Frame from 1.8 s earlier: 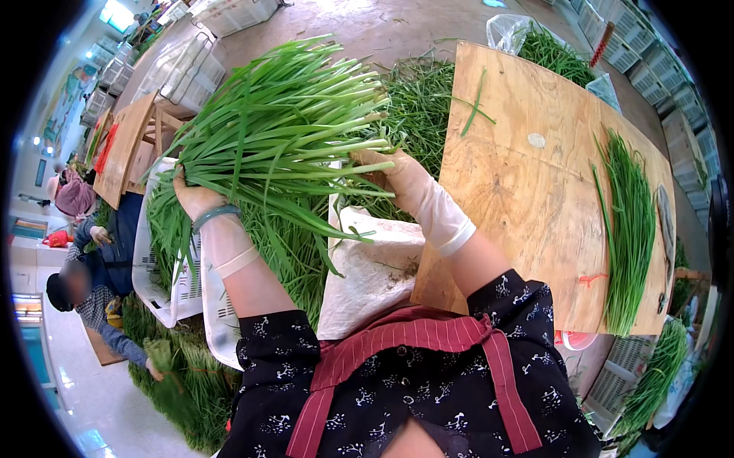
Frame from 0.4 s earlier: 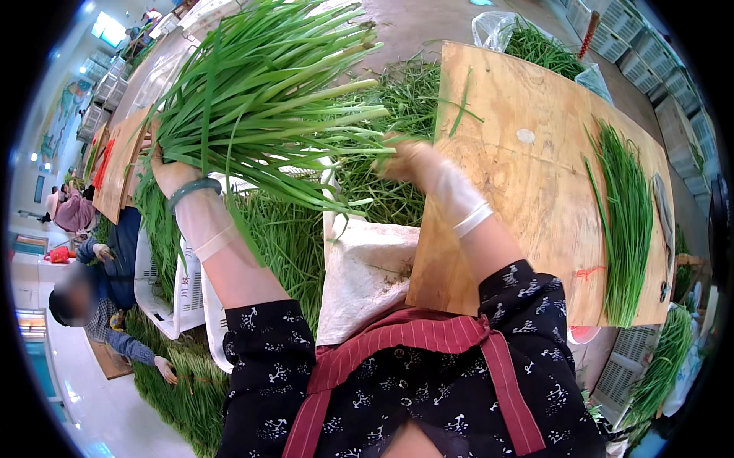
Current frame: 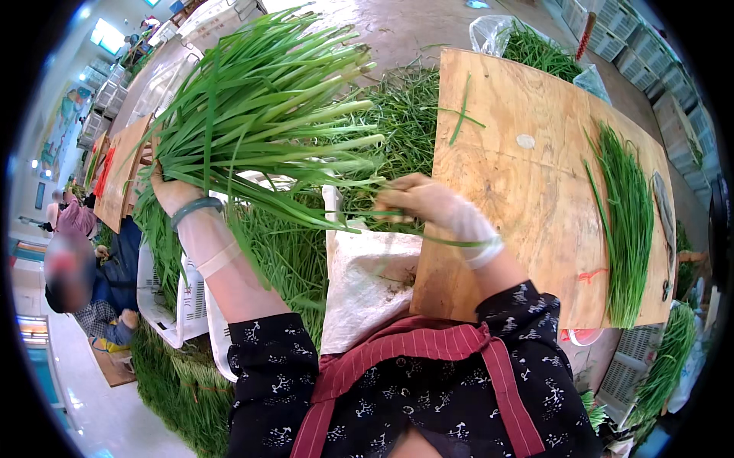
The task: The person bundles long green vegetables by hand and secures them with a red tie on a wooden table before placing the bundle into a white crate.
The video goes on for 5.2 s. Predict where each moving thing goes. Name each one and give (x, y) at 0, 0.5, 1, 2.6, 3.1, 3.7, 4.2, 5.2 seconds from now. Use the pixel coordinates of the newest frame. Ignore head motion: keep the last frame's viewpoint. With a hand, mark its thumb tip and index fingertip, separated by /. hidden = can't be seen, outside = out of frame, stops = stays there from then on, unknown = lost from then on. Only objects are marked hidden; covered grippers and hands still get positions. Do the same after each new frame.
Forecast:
large bunch of green garlic chives: (255, 117) (246, 116) (252, 121) (247, 122) (250, 119) (244, 157) (251, 176) (248, 191)
left hand: (175, 155)/(161, 150) (171, 158)/(155, 157) (182, 152)/(163, 153) (160, 163)/(163, 153) (154, 166)/(166, 152) (172, 208)/(187, 185) (164, 227)/(172, 203) (163, 240)/(164, 206)
right hand: (379, 194)/(377, 211) (504, 96)/(500, 100) (372, 156)/(368, 138) (347, 232)/(335, 214) (352, 199)/(338, 174) (369, 186)/(357, 155) (405, 187)/(392, 187) (389, 175)/(380, 159)

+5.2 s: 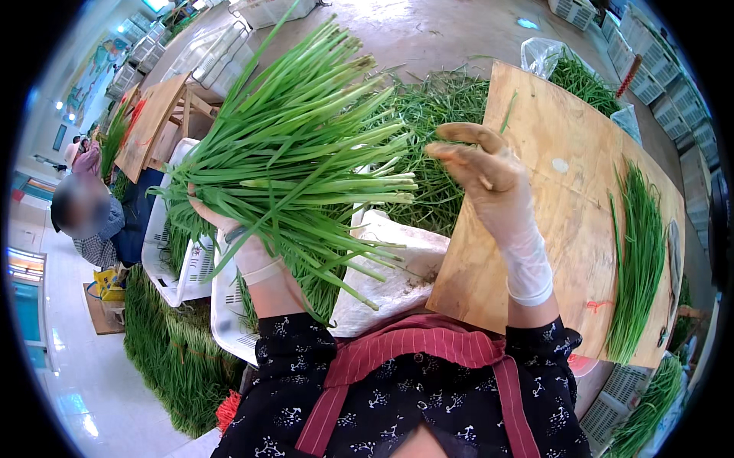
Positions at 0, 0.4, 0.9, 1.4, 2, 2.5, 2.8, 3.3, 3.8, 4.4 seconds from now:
large bunch of green garlic chives: (287, 160) (289, 162) (283, 163) (287, 169) (286, 177) (292, 181) (279, 184) (284, 183) (284, 182) (286, 207)
left hand: (188, 192)/(197, 158) (198, 183)/(202, 152) (186, 199)/(190, 167) (195, 197)/(198, 173) (195, 205)/(196, 176) (192, 206)/(195, 180) (182, 209)/(183, 186) (183, 187)/(186, 170) (184, 197)/(193, 178) (167, 203)/(172, 201)
right hand: (443, 167)/(438, 151) (362, 204)/(369, 178) (452, 167)/(456, 166) (432, 97)/(429, 90) (444, 112)/(435, 101) (371, 137)/(365, 128) (382, 201)/(374, 188) (391, 273)/(383, 247) (486, 160)/(482, 146) (429, 106)/(424, 80)

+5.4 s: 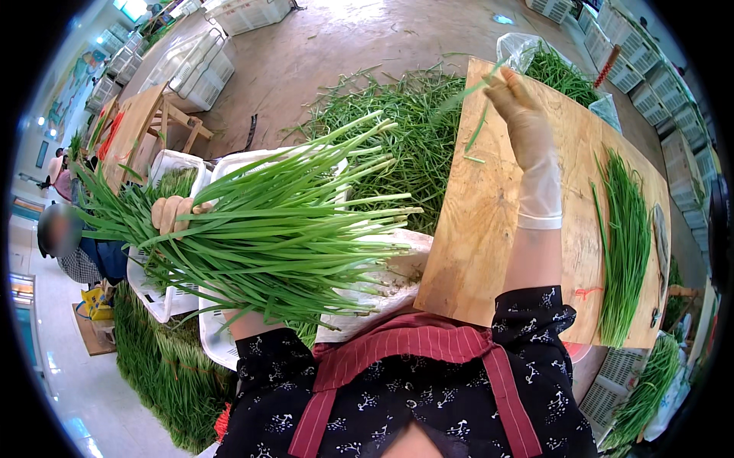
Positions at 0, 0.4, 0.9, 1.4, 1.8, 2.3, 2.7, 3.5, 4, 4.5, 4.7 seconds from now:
large bunch of green garlic chives: (266, 229) (263, 230) (262, 236) (247, 226) (259, 202) (454, 99) (459, 182) (505, 176) (517, 183) (527, 190) (518, 182)
left hand: (159, 221)/(157, 232) (163, 227)/(162, 228) (164, 221)/(164, 236) (153, 237)/(151, 228) (158, 214)/(162, 188) (301, 51)/(349, 23) (415, 129)/(436, 127) (491, 102)/(503, 110) (400, 177)/(382, 160) (513, 229)/(476, 165) (516, 223)/(490, 159)
right hand: (488, 92)/(483, 79) (374, 154)/(362, 137) (366, 174)/(365, 150) (519, 85)/(501, 71) (426, 110)/(417, 101) (656, 188)/(656, 169) (597, 149)/(591, 142) (535, 245)/(554, 197) (551, 230)/(581, 205) (547, 231)/(573, 213) (542, 206)/(567, 189)

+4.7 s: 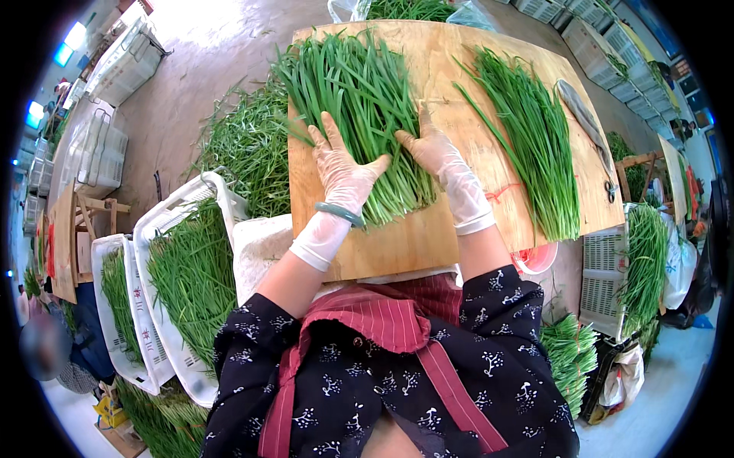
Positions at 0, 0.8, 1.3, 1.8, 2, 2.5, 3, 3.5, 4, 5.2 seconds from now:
large bunch of green garlic chives: (358, 120) (361, 120) (373, 115) (369, 121) (369, 120) (369, 119) (372, 110) stops
left hand: (379, 160)/(317, 114) (348, 170)/(293, 128) (384, 166)/(314, 119) (360, 167)/(304, 127) (362, 169)/(304, 127) (363, 161)/(309, 115) (400, 173)/(399, 141) (414, 183)/(427, 155) (425, 197)/(445, 182) (426, 198)/(442, 184)
right hand: (400, 131)/(429, 103) (432, 156)/(447, 131) (387, 185)/(391, 176) (441, 154)/(449, 146) (444, 148)/(453, 135) (445, 123)/(454, 112) (463, 132)/(482, 109) (444, 124)/(454, 106) (434, 112)/(431, 107) (461, 88)/(455, 83)

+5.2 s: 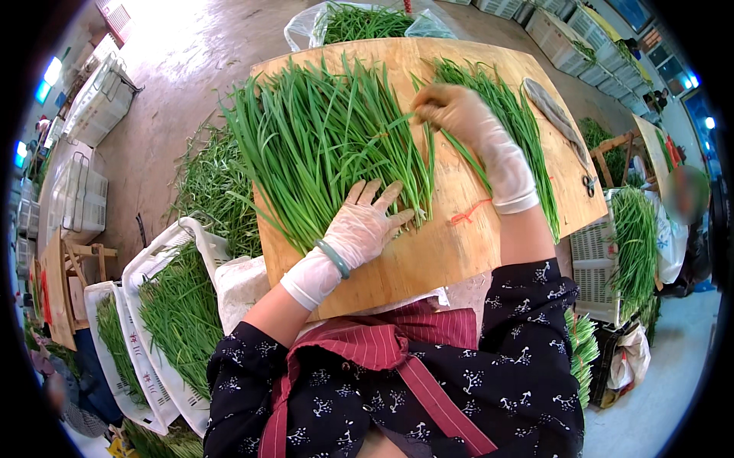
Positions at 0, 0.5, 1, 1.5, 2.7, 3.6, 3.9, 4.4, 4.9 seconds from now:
left hand: (395, 229)/(411, 212) (396, 227)/(412, 203) (398, 231)/(425, 217) (402, 231)/(430, 219) (399, 232)/(426, 218) (350, 194)/(358, 166) (336, 187)/(341, 161) (392, 196)/(408, 179) (330, 203)/(349, 184)
right hand: (419, 110)/(413, 106) (407, 115)/(406, 119) (453, 80)/(454, 79) (406, 63)/(406, 64) (406, 151)/(396, 139) (366, 176)/(377, 133) (420, 174)/(423, 158) (426, 241)/(428, 237) (335, 121)/(340, 108)

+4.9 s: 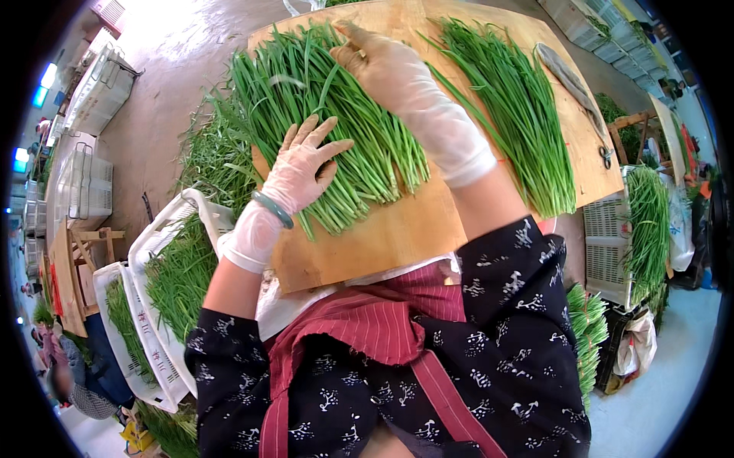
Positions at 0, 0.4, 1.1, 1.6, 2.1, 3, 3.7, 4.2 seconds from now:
left hand: (329, 163)/(348, 143) (313, 172)/(339, 160) (321, 173)/(352, 159) (385, 190)/(403, 170) (393, 194)/(397, 163) (384, 193)/(392, 163) (378, 199)/(388, 174) (291, 164)/(294, 145)
right hand: (327, 73)/(333, 63) (376, 158)/(374, 147) (415, 196)/(407, 190) (421, 82)/(418, 81) (292, 22)/(287, 11) (326, 95)/(337, 87) (343, 79)/(362, 73) (336, 124)/(348, 121)

